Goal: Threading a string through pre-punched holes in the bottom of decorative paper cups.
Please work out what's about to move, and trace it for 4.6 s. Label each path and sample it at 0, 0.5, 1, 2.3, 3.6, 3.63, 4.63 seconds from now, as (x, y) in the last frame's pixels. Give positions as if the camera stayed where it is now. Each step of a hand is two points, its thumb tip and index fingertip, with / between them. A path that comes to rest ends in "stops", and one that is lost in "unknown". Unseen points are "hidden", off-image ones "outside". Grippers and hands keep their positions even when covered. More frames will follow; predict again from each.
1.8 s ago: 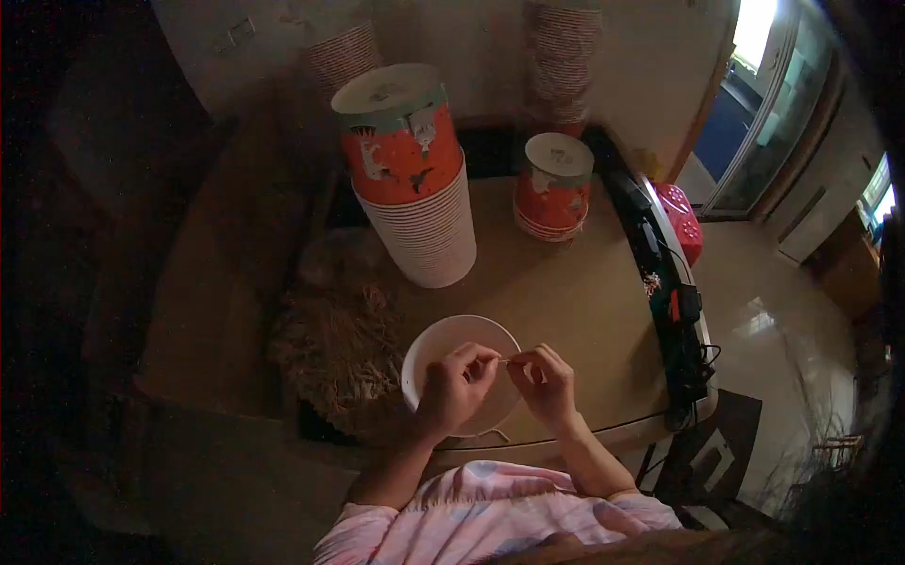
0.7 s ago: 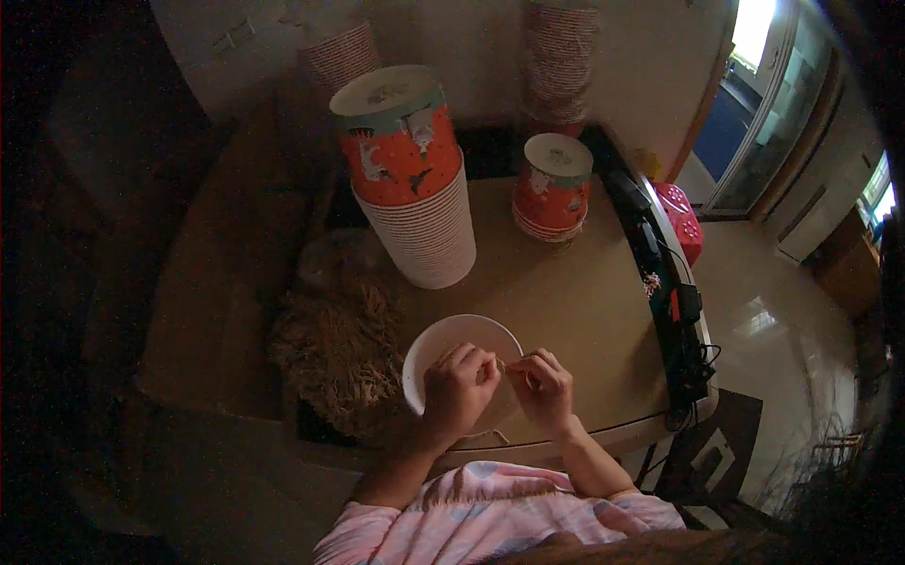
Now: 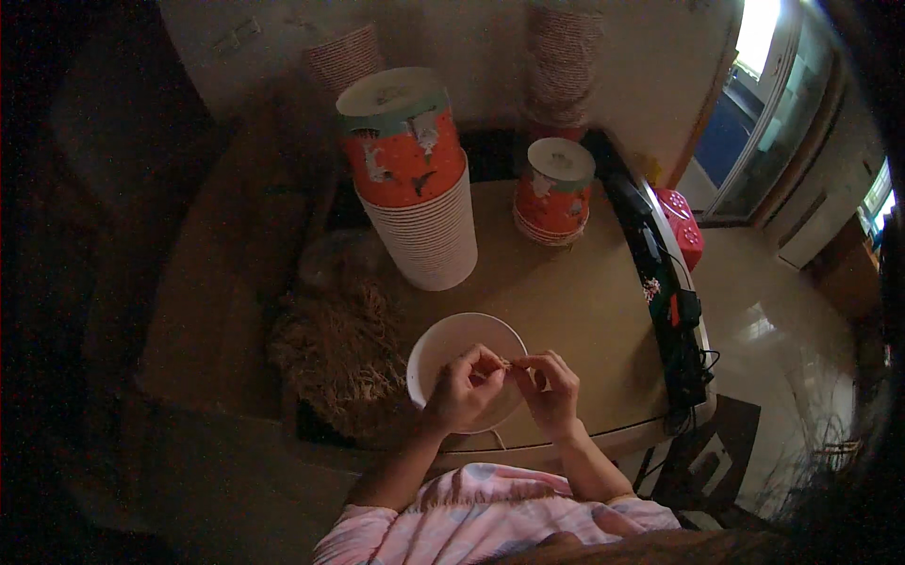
orange patterned paper cup: (467, 367) (467, 369) (471, 370) (480, 333) stops
piece of jute string: (508, 364) (517, 367) (511, 362) (493, 385) (475, 341) (475, 341) (524, 378)
left hand: (499, 371)/(496, 366) (517, 378)/(520, 386) (484, 380)/(496, 391) (490, 380)/(486, 371) (497, 377)/(501, 362) (497, 377)/(501, 362) (512, 379)/(516, 368)
right hand: (515, 372)/(518, 364) (528, 368)/(526, 362) (540, 357)/(545, 352) (616, 470)/(614, 443) (516, 380)/(532, 373) (515, 379)/(532, 373) (526, 382)/(537, 374)

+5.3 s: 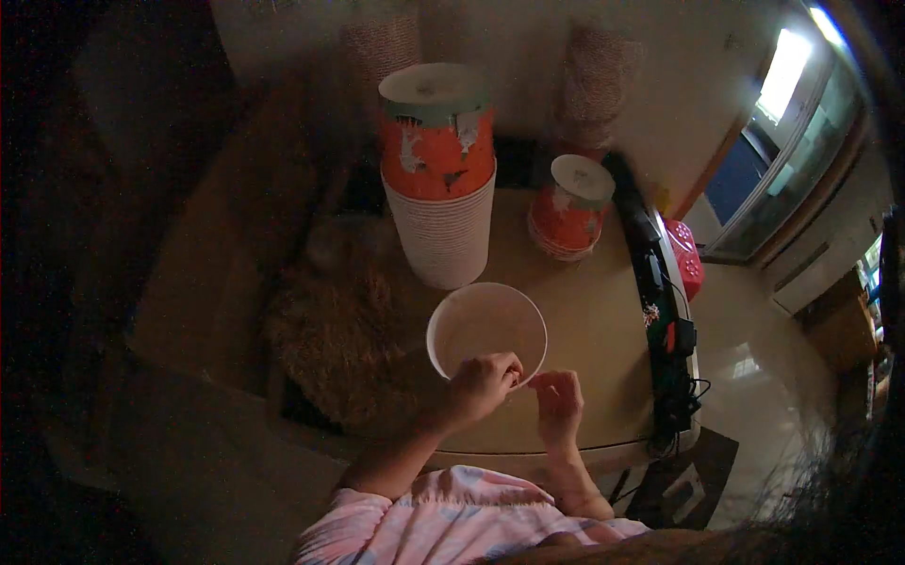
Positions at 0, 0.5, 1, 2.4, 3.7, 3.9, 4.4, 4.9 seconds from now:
piece of jute string: (526, 381) (532, 369) (528, 375) (519, 368) (522, 367) (521, 367) stops
right hand: (536, 384)/(544, 378) (526, 373)/(532, 371) (539, 374)/(546, 360) (538, 376)/(533, 361) (542, 372)/(536, 361) (541, 374)/(533, 362) stops

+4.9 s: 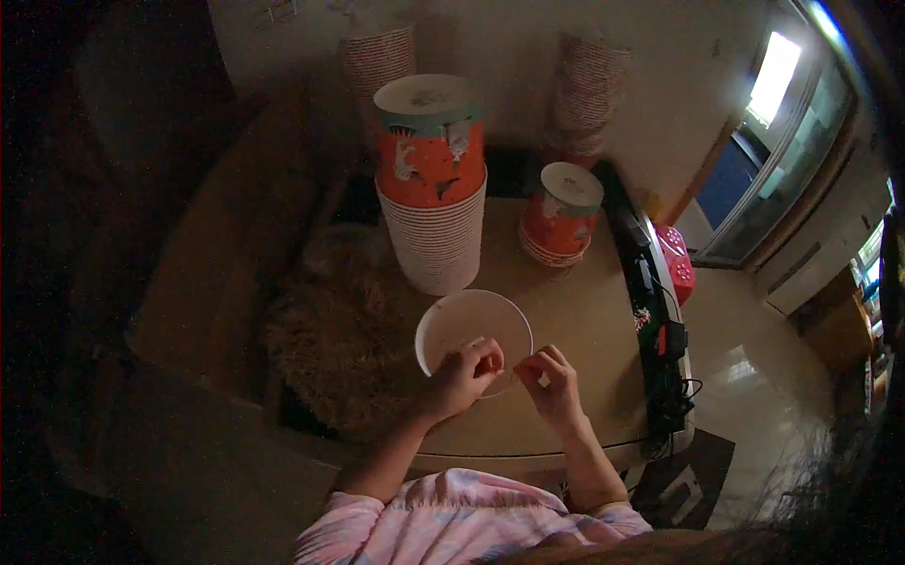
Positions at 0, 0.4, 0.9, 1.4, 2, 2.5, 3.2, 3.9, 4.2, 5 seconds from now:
orange patterned paper cup: (474, 340) (471, 343) (466, 354) (462, 352) (464, 352) (464, 352) (463, 353) (466, 355) (466, 366) (466, 375)

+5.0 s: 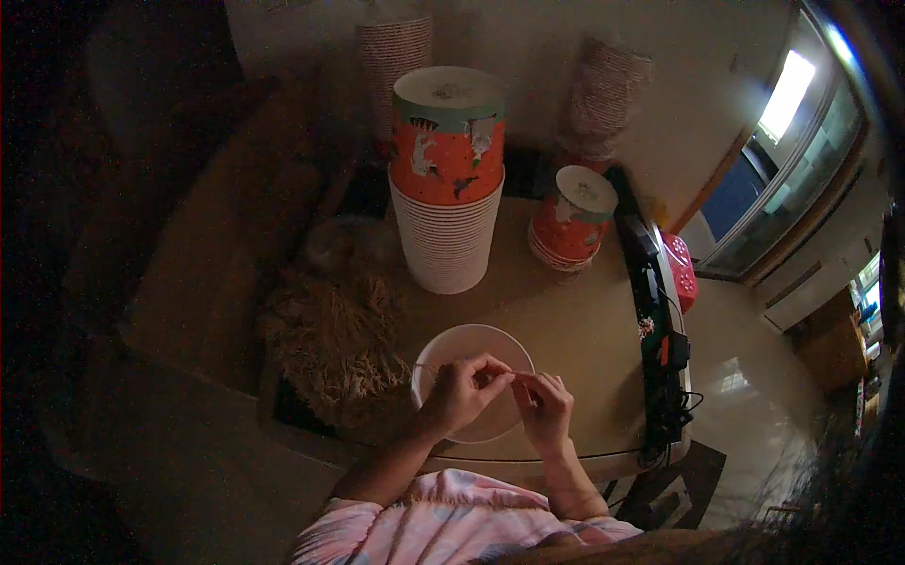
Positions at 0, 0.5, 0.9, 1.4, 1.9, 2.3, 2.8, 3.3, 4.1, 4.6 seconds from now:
orange patterned paper cup: (472, 379) (471, 377) (474, 373) (479, 372) (480, 386) (483, 376) (490, 367) (510, 386) (620, 125) (581, 213)
piece of jute string: (518, 374) (510, 376) (508, 374) (522, 371) (523, 368) (532, 374) (435, 364) hidden hidden hidden
left hand: (507, 377)/(505, 372) (505, 376)/(503, 372) (502, 371)/(497, 370) (512, 379)/(507, 378) (497, 361)/(500, 363) (508, 368)/(514, 368) (448, 316)/(442, 308) (473, 359)/(468, 343) (483, 386)/(482, 356) (456, 358)/(451, 334)
right hand: (517, 383)/(519, 377) (516, 384)/(522, 382) (518, 383)/(520, 381) (536, 374)/(537, 371) (545, 388)/(548, 383) (544, 388)/(552, 373) (533, 325)/(523, 322) (555, 323)/(548, 318) (653, 150)/(664, 123) (600, 256)/(592, 224)

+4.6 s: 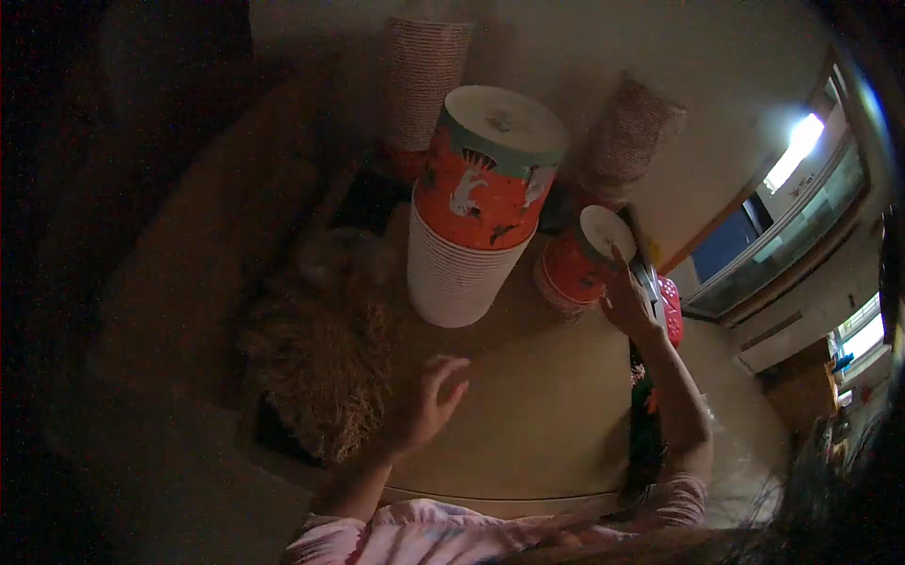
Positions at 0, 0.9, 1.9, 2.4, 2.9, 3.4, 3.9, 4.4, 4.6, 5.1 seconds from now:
orange patterned paper cup: (489, 168) (489, 168) (496, 166) (495, 168) (503, 116) (517, 359) (506, 371) stops
left hand: (460, 387)/(458, 364) (411, 235)/(416, 225) (426, 226)/(426, 230) (418, 206)/(413, 218) (419, 151)/(415, 163) (381, 262)/(384, 255) (414, 448)/(411, 441) (426, 437)/(425, 431) stops
right hand: (598, 296)/(595, 266) (549, 237)/(533, 228) (545, 231)/(541, 232) (544, 222)/(536, 225) (577, 169)/(568, 167) (622, 324)/(614, 303) (542, 416)/(544, 412) (508, 445)/(506, 441) (509, 441)/(507, 437) (500, 434)/(499, 432)

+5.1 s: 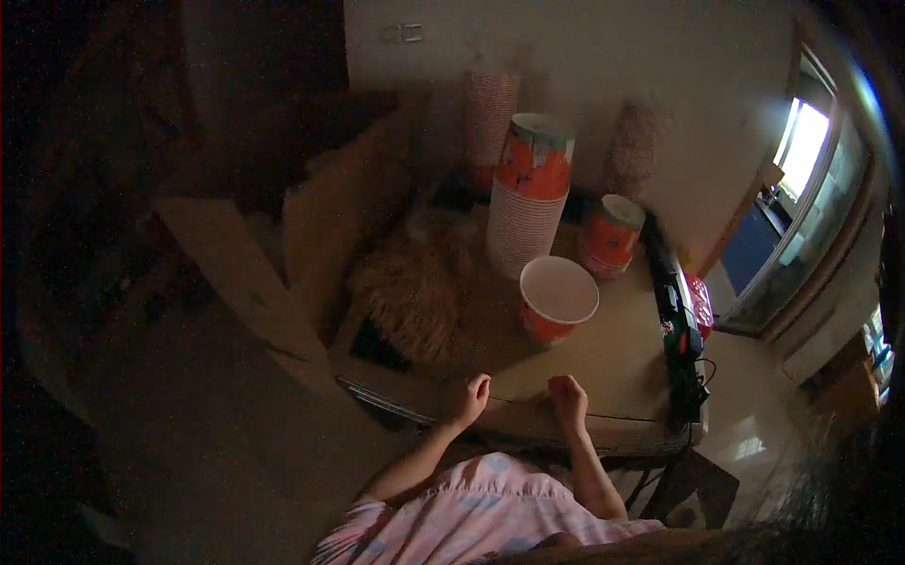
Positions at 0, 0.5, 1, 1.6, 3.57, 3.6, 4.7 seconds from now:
orange patterned paper cup: (557, 299) (557, 299) (557, 299) (557, 299) (557, 299) (557, 299) (534, 288)
left hand: (488, 383)/(487, 380) (487, 387)/(485, 379) (484, 412)/(484, 402) (466, 411)/(461, 398) (489, 395)/(490, 388) (489, 393)/(490, 387) (534, 325)/(536, 317)
right hand: (554, 383)/(552, 381) (497, 364)/(493, 356) (494, 369)/(491, 358) (489, 373)/(488, 364) (490, 302)/(489, 296) (493, 312)/(492, 306) (551, 330)/(552, 328)

